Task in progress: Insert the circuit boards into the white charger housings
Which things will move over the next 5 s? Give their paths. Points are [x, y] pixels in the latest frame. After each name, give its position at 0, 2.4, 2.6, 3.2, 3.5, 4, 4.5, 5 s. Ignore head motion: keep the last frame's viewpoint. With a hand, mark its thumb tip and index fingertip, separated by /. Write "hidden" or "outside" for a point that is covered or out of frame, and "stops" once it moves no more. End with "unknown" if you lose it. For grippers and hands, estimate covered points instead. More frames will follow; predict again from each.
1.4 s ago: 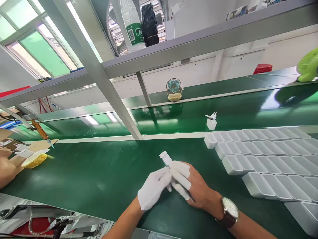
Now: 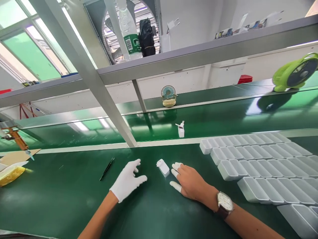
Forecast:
white charger with plug cap: [163, 168] hidden [180, 183] [180, 179] [179, 179] [179, 179] [179, 175] [178, 172]
left hand: [143, 175]/[139, 161] [179, 175]/[178, 176] [173, 169]/[174, 172] [168, 165]/[173, 170] [168, 165]/[174, 169] [168, 165]/[174, 169] [174, 176]/[177, 163] [174, 172]/[174, 168]

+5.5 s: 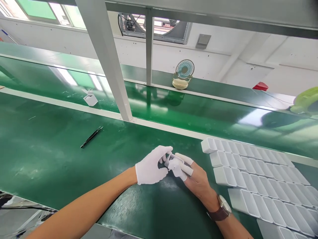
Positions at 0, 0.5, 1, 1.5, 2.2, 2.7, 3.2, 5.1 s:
white charger with plug cap: [176, 165] [174, 165] [174, 165] [177, 159] [179, 157] [183, 163] [184, 163] hidden
left hand: [165, 169]/[172, 150] [165, 170]/[172, 150] [170, 167]/[174, 163] [171, 157]/[170, 149] [171, 156]/[173, 155] [172, 168]/[175, 153] [170, 166]/[178, 153] unknown
right hand: [178, 169]/[172, 161] [177, 168]/[172, 160] [175, 168]/[174, 155] [174, 168]/[173, 157] [175, 166]/[172, 156] [182, 158]/[171, 163] [183, 157]/[172, 158] [178, 159]/[179, 154]

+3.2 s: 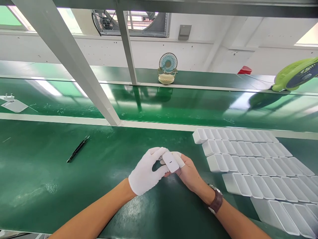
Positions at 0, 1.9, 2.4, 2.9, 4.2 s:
white charger with plug cap: [170, 161] hidden [147, 113] [145, 105] [145, 105]
right hand: [173, 154]/[164, 156] [169, 156]/[171, 151] [167, 165]/[169, 153] [167, 164]/[170, 156] [176, 156]/[174, 143]

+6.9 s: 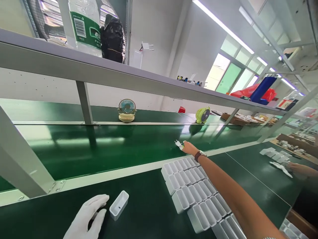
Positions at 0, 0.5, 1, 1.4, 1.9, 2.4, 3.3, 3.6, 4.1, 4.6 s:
white charger housing: [119, 205] [119, 205] [119, 208] [119, 221] [115, 223] [116, 221] [129, 217] [120, 228] [119, 233] [119, 235]
circuit board with white plug cap: [179, 145] [169, 144] [137, 213] outside outside outside [141, 212] [140, 220] [132, 233] [130, 235]
right hand: [181, 148]/[183, 146] [169, 146]/[169, 138] [140, 220]/[132, 190] outside/[116, 231] outside outside/[121, 226] [144, 225]/[146, 196] [150, 232]/[144, 205] outside/[136, 220] outside/[133, 223]

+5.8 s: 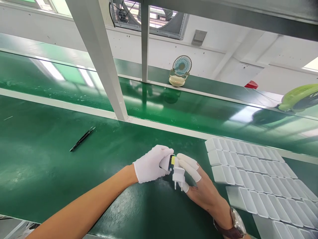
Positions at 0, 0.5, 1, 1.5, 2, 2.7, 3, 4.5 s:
left hand: [167, 172]/[173, 155] [167, 172]/[172, 152] [166, 173]/[174, 153] [167, 174]/[174, 153] [167, 173]/[175, 154] [168, 173]/[175, 154] [168, 173]/[175, 153] [167, 170]/[174, 162]

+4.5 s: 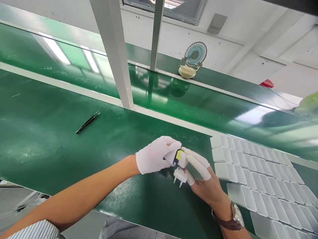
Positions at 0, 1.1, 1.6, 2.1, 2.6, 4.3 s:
circuit board with white plug cap: [181, 163] [187, 162] [184, 166] [180, 167] [179, 168] [172, 158]
left hand: [170, 160]/[179, 154] [175, 166]/[175, 147] [175, 173]/[180, 140] [175, 175]/[181, 148] [177, 178]/[179, 156] [174, 167]/[171, 165]
right hand: [186, 169]/[187, 156] [188, 172]/[197, 150] [186, 176]/[195, 155] [184, 176]/[190, 157] [183, 176]/[186, 157] [181, 167]/[187, 151]

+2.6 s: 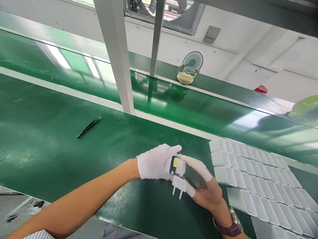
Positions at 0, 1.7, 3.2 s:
white charger housing: [170, 165] [173, 163] [174, 157]
circuit board with white plug cap: [179, 172] [172, 162] [173, 152]
left hand: [177, 182]/[179, 160] [174, 171]/[171, 169] [174, 157]/[178, 142]
right hand: [183, 180]/[186, 160] [181, 171]/[187, 155] [178, 170]/[170, 159]

